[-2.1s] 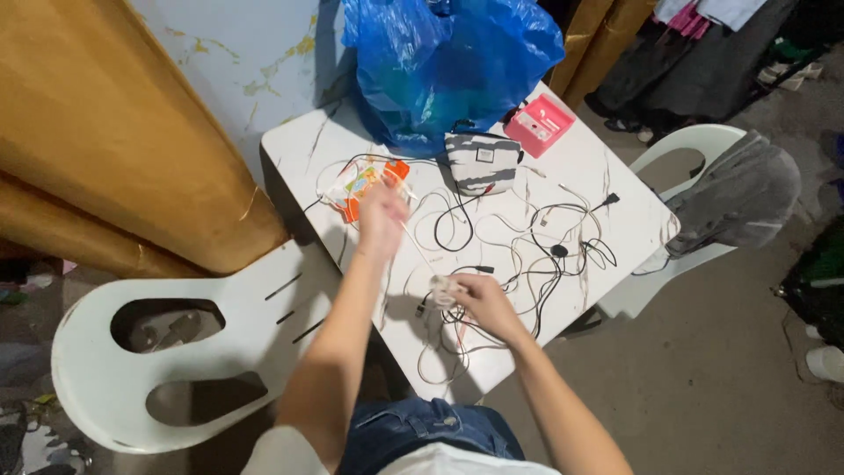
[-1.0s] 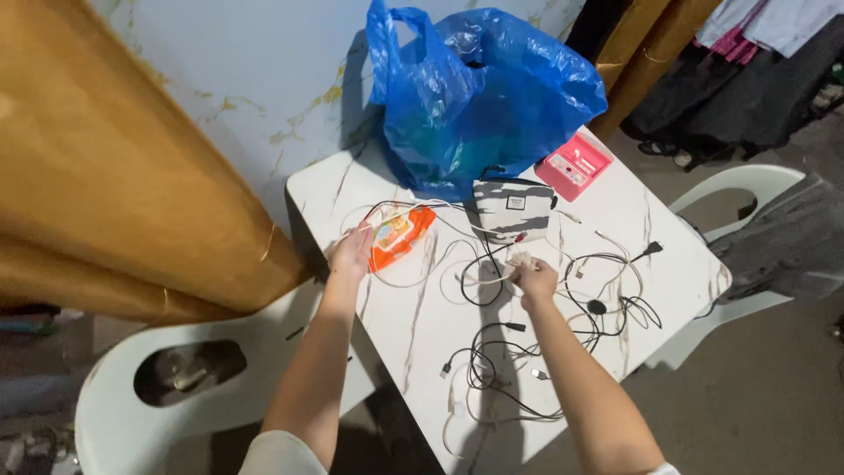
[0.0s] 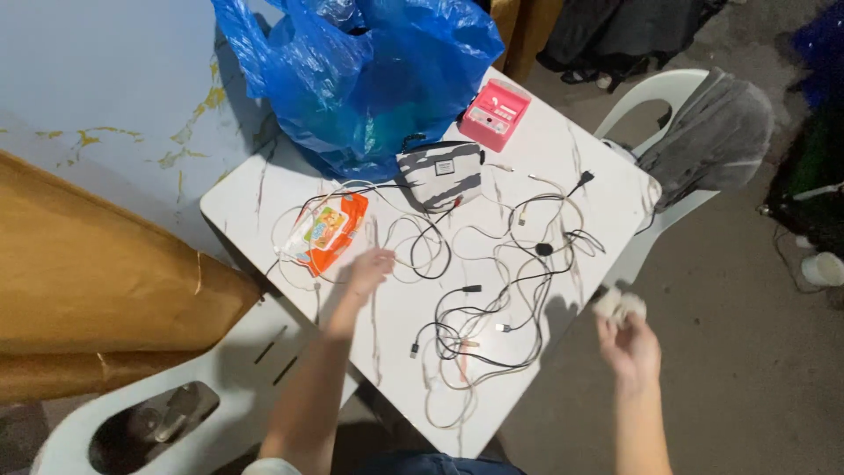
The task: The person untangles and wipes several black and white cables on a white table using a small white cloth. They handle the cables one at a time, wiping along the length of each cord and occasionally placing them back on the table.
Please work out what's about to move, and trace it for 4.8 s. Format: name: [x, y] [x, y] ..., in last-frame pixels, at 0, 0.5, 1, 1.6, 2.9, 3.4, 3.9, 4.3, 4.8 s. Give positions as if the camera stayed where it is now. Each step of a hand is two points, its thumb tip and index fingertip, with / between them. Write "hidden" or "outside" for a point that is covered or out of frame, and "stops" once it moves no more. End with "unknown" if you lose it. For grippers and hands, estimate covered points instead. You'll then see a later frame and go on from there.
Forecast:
small white cloth: [618, 307] [600, 317] [566, 296] [522, 286] [487, 288] [465, 299] [456, 329] [451, 309] [465, 313]
white charging cable: [485, 244] [495, 251] [492, 260] [514, 235] [471, 270] [486, 255] [481, 267] stops
left hand: [390, 264]/[392, 256] [501, 286]/[493, 286] [489, 282]/[485, 281] [531, 229]/[528, 226] [440, 302]/[440, 282] [456, 314]/[442, 305] [454, 309]/[453, 292] [435, 308]/[428, 296] [452, 332]/[445, 315]
right hand: [632, 313]/[626, 303] [614, 320]/[602, 307] [580, 298]/[567, 288] [529, 288]/[517, 266] [493, 290]/[482, 282] [467, 294]/[460, 289] [469, 319]/[460, 318] [455, 313]/[449, 305] [460, 320]/[455, 307]

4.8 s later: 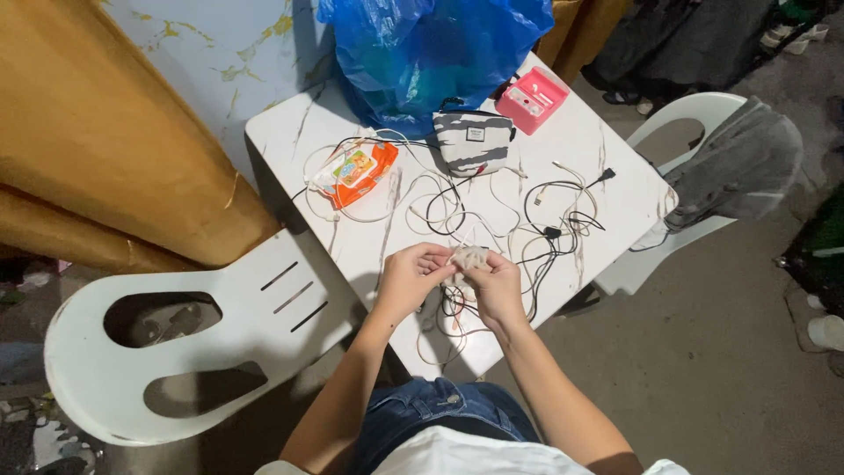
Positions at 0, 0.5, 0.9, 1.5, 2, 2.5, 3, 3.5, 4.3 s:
small white cloth: [468, 261] [492, 257] [497, 261] [478, 249] [477, 262] [466, 242] [506, 223] [477, 228] [554, 172]
white charging cable: [496, 222] [491, 217] [497, 221] [497, 221] [496, 226] [496, 224] [469, 241] [488, 209] [490, 208]
left hand: [453, 268]/[450, 253] [437, 238]/[442, 229] [457, 250]/[461, 239] [469, 249]/[472, 241] [470, 261]/[471, 252] [468, 262]/[464, 256] [377, 295]/[381, 291] [469, 241]/[459, 220] [403, 253]/[395, 257]
right hand: [463, 267]/[461, 255] [504, 266]/[501, 242] [510, 264]/[504, 243] [489, 260]/[474, 238] [481, 255]/[474, 251] [474, 246]/[462, 244] [515, 218]/[504, 215] [487, 227]/[479, 223] [562, 174]/[553, 172]

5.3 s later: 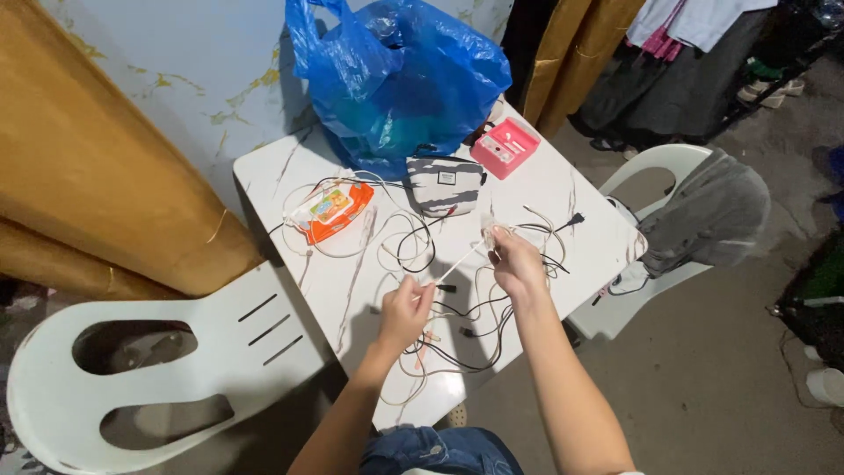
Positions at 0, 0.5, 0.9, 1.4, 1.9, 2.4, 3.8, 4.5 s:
small white cloth: [489, 235] [514, 217] [475, 229] [458, 253] [468, 226] [496, 212] [497, 268] [495, 260]
white charging cable: [456, 264] [445, 270] [438, 246] [439, 266] [426, 273] [431, 266] [406, 277] [394, 281]
left hand: [431, 288]/[419, 297] [389, 321]/[377, 329] [424, 272]/[414, 253] [442, 276]/[440, 281] [389, 312]/[386, 319] [389, 304]/[383, 312] [482, 265]/[488, 260] [466, 268]/[464, 258]
right hand: [498, 230]/[494, 227] [519, 213]/[516, 210] [478, 235]/[474, 230] [463, 252]/[458, 249] [473, 218]/[467, 216] [499, 207]/[495, 204] [512, 270]/[518, 250] [504, 271]/[507, 261]

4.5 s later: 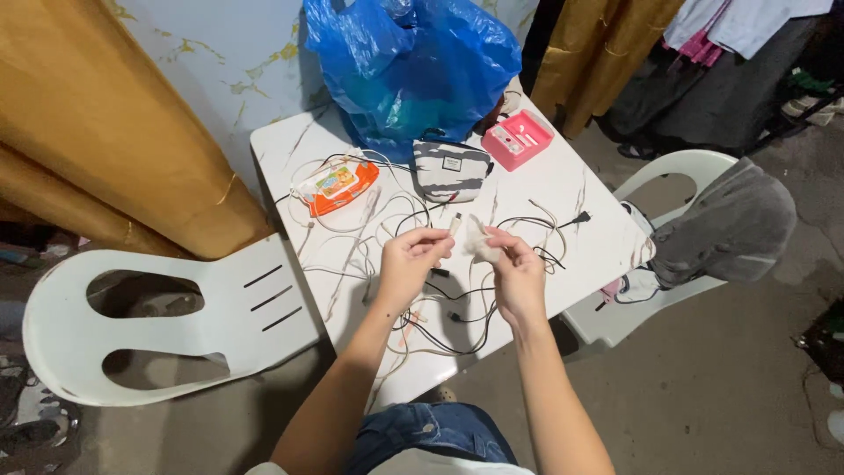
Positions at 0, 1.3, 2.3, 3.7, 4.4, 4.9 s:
small white cloth: [479, 241] [402, 250] hidden [498, 281] [559, 360] [542, 308]
white charging cable: [376, 251] [336, 240] [302, 110] [383, 211] [409, 214] [409, 214]
black power cable: [481, 323] [481, 323] [481, 323] [481, 323] [494, 309] [483, 265]
left hand: [448, 245]/[448, 236] [398, 252]/[403, 243] [231, 59]/[230, 48] [338, 217]/[337, 207] [412, 282]/[413, 283] [416, 230]/[413, 232]
right hand: [487, 253]/[491, 243] [411, 237]/[397, 235] [340, 241]/[350, 220] [494, 277]/[508, 270] [561, 366]/[571, 351] [547, 307]/[538, 284]

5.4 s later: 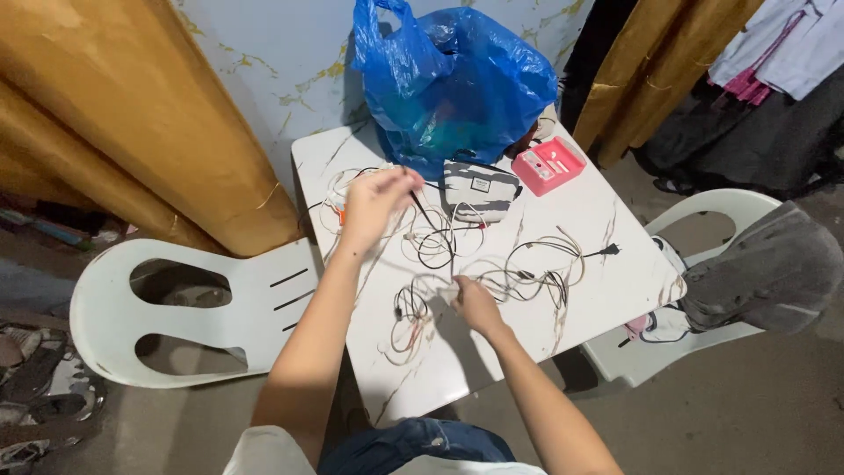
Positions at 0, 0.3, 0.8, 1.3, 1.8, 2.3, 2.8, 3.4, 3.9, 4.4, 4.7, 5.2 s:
small white cloth: [458, 298] [463, 311] [464, 290] [460, 331] [459, 232] [414, 250] [462, 231] [405, 253] [409, 257] [454, 273] [414, 250] [395, 261]
black power cable: [452, 257] [408, 249] [397, 239] [290, 204] [364, 248] [341, 259] [289, 262] [317, 215] [316, 213] [300, 224] [352, 244] [365, 240]
left hand: [409, 181]/[418, 180] [390, 155]/[399, 149] [362, 147]/[374, 141] [335, 145]/[346, 142] [425, 248]/[429, 245] [400, 255]/[402, 232] [391, 242]/[394, 221] [403, 236]/[406, 218] [399, 240]/[403, 218] [377, 208]/[374, 193] [389, 236]/[377, 225] [378, 270]/[374, 247]
right hand: [457, 302]/[456, 278] [473, 313]/[475, 289] [464, 287]/[472, 278] [464, 334]/[479, 314] [469, 245]/[458, 233] [424, 249]/[421, 241] [462, 232]/[463, 220] [415, 234]/[413, 222] [421, 232]/[417, 225] [461, 273]/[450, 260] [425, 255]/[411, 249] [403, 257]/[402, 258]

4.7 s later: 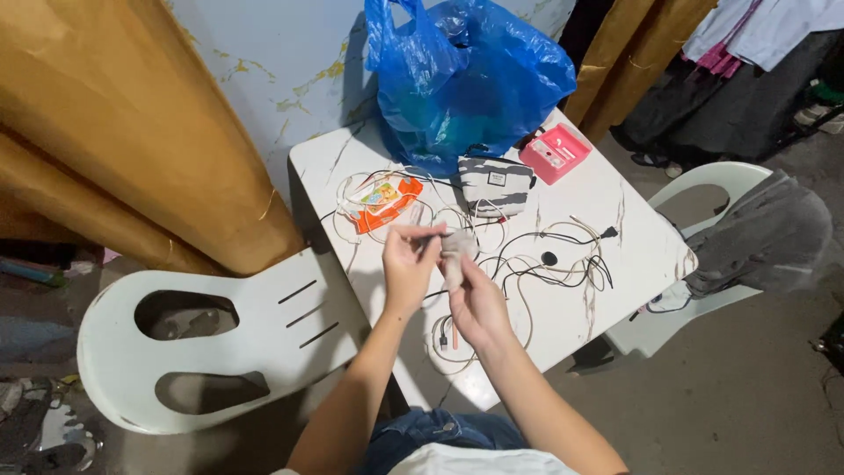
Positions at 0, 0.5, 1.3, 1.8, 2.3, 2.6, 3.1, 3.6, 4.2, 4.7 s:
small white cloth: [456, 253] [429, 265] [466, 254] [513, 256] [568, 213] [540, 223] [551, 229] [511, 256] [556, 243] [479, 280]
black power cable: [481, 270] [467, 259] [498, 243] [482, 265] [486, 245] [509, 241] [535, 201] [471, 223] [494, 230] [498, 258]
left hand: [438, 243]/[425, 232] [422, 277]/[415, 254] [462, 258]/[459, 259] [433, 286]/[422, 290] [415, 276]/[410, 279] [483, 250]/[486, 243] [517, 211]/[522, 222] [426, 233]/[431, 247] [437, 256]/[438, 266] [468, 274]/[467, 276]
right hand: [469, 257]/[452, 252] [438, 260]/[436, 261] [473, 251]/[470, 252] [521, 247]/[515, 248] [577, 203]/[573, 206] [555, 215]/[548, 207] [561, 241]/[552, 203] [501, 254]/[499, 251] [540, 239]/[554, 230] [481, 290]/[481, 275]

